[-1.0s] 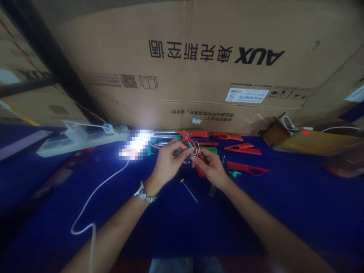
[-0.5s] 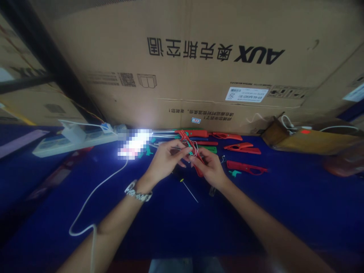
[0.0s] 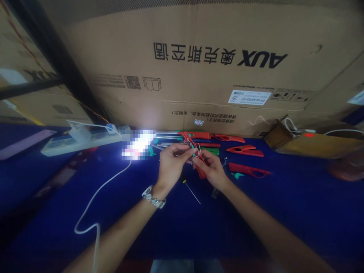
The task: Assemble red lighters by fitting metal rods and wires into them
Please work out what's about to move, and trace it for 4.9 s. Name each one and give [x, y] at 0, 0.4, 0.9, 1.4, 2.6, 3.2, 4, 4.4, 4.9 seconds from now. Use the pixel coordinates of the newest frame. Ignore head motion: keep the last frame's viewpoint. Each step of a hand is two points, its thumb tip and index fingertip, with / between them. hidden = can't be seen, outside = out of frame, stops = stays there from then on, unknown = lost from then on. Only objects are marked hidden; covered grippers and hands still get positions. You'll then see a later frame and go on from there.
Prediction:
left hand: [197, 149]/[187, 148] [196, 152]/[194, 151] [194, 153]/[193, 156] [194, 154]/[192, 158] [194, 152]/[193, 152] [195, 153]/[193, 154] [194, 153]/[191, 154] stops

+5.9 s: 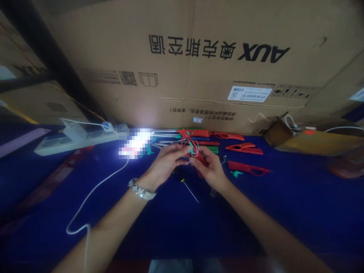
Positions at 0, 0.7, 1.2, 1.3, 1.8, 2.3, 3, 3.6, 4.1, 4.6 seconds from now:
red lighter shell with wires and green trigger: [195, 152] [193, 152] [198, 156] [195, 157] [195, 155] [194, 157] [187, 154] [185, 151] stops
left hand: [193, 148]/[189, 151] [192, 151]/[190, 153] [197, 154]/[194, 153] [196, 151]/[195, 150] [199, 149]/[198, 147] [192, 144]/[194, 148] [188, 142]/[187, 145] [184, 140]/[182, 142] [182, 138]/[180, 139] [165, 129]/[176, 136]
right hand: [189, 158]/[190, 152] [189, 161]/[190, 154] [196, 151]/[196, 158] [196, 153]/[196, 159] [194, 156]/[194, 158] [192, 154]/[193, 157] [192, 159]/[196, 151] [193, 156]/[188, 148] [193, 155]/[188, 143] [190, 154]/[186, 156]

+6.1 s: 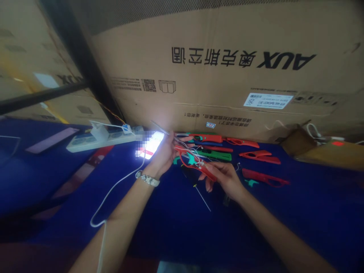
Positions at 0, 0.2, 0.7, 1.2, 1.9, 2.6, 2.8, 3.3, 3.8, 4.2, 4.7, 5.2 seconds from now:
red lighter shell with wires and green trigger: [193, 161] [193, 164] [196, 162] [196, 157] [196, 156] [195, 157] [194, 159] [196, 168] [195, 171] stops
silver metal rod: [163, 131] [166, 126] [169, 123] [162, 119] [151, 114] [166, 119] [167, 120] [176, 132] [176, 135] [172, 136] [178, 137] [176, 136]
left hand: [176, 131]/[180, 135] [176, 129]/[180, 136] [183, 133]/[188, 132] [181, 129]/[184, 129] [173, 125]/[177, 133] [186, 133]/[188, 133] [186, 135]/[187, 134] [190, 143]/[189, 146] [190, 144]/[188, 148] [186, 139]/[185, 150] [192, 144]/[186, 156] [190, 140]/[192, 148]
right hand: [206, 166]/[201, 173] [204, 168]/[199, 175] [206, 165]/[202, 174] [208, 162]/[202, 167] [209, 161]/[203, 165] [206, 162]/[202, 169] [204, 163]/[200, 164] [204, 166]/[203, 166] [190, 153]/[190, 155] [190, 151]/[192, 156] [188, 153]/[191, 158] [192, 152]/[192, 154]

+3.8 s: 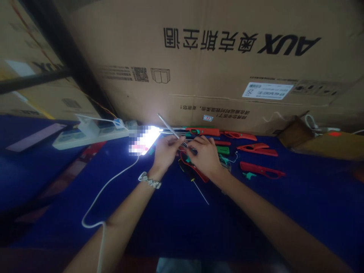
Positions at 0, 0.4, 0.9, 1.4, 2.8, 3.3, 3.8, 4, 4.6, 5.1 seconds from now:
silver metal rod: [171, 128] [166, 129] [173, 130] [170, 130] [171, 131] [173, 130] [173, 131] [176, 130] [178, 132] [175, 132]
left hand: [186, 138]/[184, 142] [182, 133]/[181, 144] [188, 138]/[182, 150] [186, 134]/[188, 142] [186, 134]/[184, 148] [188, 135]/[184, 148] [188, 138]/[185, 150] [189, 139]/[187, 149] [182, 154]/[188, 150] [188, 139]/[184, 143]

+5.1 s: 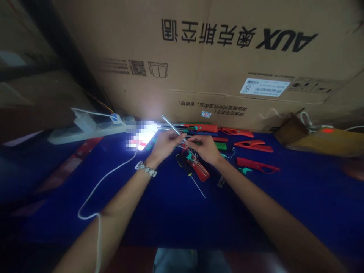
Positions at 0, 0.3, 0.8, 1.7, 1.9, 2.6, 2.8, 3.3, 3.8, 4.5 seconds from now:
red lighter shell with wires and green trigger: [195, 162] [194, 163] [193, 164] [195, 161] [200, 162] [203, 165] [202, 165] [201, 166] stops
right hand: [185, 143]/[185, 144] [186, 147]/[186, 146] [182, 146]/[182, 146] [182, 146]/[181, 145] [189, 145]/[188, 145] [190, 146]/[190, 147] [190, 147]/[189, 147] [191, 146]/[190, 137] [191, 154]/[193, 151] [194, 150]/[193, 150]

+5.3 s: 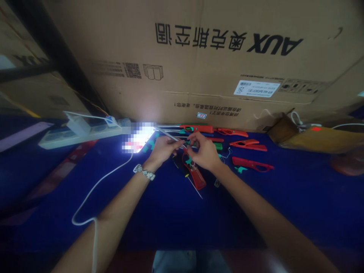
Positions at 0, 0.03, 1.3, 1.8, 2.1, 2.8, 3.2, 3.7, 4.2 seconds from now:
red lighter shell with wires and green trigger: [192, 168] [192, 168] [192, 165] [191, 166] [192, 167] [195, 155] [194, 158] [196, 153] [195, 151]
silver metal rod: [169, 136] [169, 136] [172, 131] [173, 131] [178, 131] [172, 131] [173, 132] [171, 131] [164, 129]
left hand: [187, 142]/[183, 144] [187, 142]/[183, 144] [182, 133]/[181, 146] [183, 134]/[180, 148] [185, 138]/[179, 149] [185, 136]/[184, 146] [186, 137]/[184, 147] [183, 131]/[184, 140] [178, 131]/[184, 137]
right hand: [190, 148]/[188, 140] [192, 148]/[189, 140] [188, 147]/[187, 149] [186, 147]/[187, 150] [183, 149]/[186, 152] [187, 147]/[187, 147] [188, 146]/[190, 151] [190, 143]/[187, 143] [193, 141]/[192, 150]

